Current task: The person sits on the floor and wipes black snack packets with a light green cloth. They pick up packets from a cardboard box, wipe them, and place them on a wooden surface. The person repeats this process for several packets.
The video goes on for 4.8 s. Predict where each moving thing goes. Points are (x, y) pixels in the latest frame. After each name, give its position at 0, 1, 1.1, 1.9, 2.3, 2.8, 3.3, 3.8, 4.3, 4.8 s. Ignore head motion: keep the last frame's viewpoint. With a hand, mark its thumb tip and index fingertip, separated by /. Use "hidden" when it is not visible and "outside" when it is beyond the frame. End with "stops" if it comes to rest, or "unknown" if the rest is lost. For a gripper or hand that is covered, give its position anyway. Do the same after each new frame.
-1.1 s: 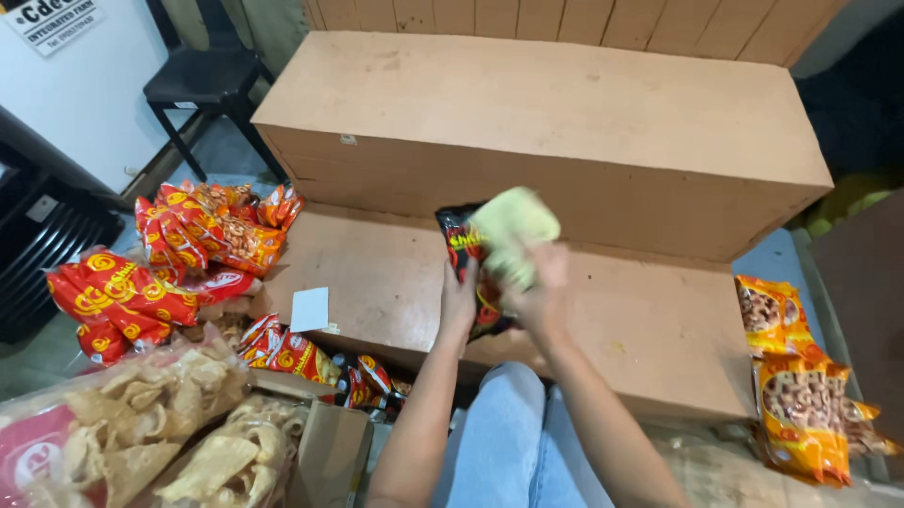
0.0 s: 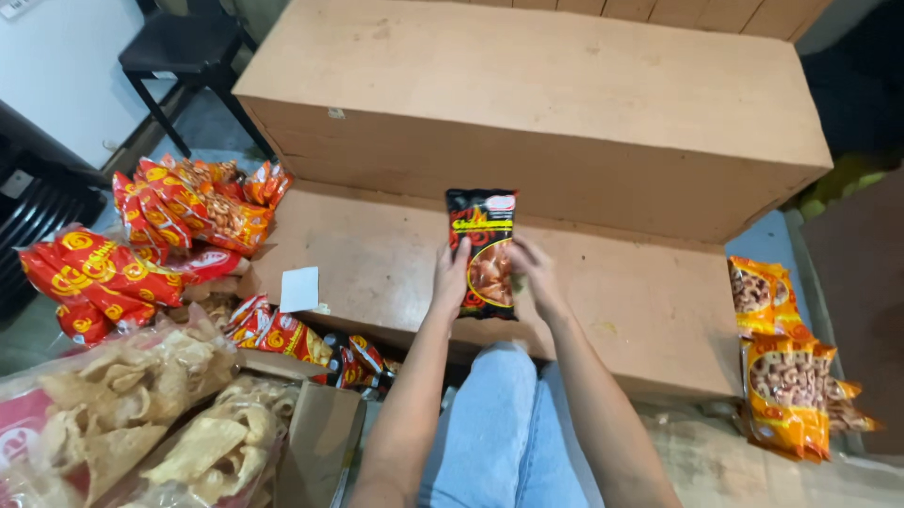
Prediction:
black chicharon snack packet: (483, 254) (537, 253) (554, 234) (644, 53) outside outside outside outside outside outside
light green cloth: (518, 281) (490, 255) (496, 263) (517, 301) (517, 301) hidden hidden hidden hidden hidden
left hand: (474, 234)/(465, 230) (498, 249)/(494, 240) (504, 250)/(500, 245) (635, 102)/(620, 71) outside outside outside outside outside outside
right hand: (499, 250)/(503, 235) (519, 255)/(534, 242) (541, 231)/(560, 221) (649, 93)/(664, 83) outside outside outside outside outside outside

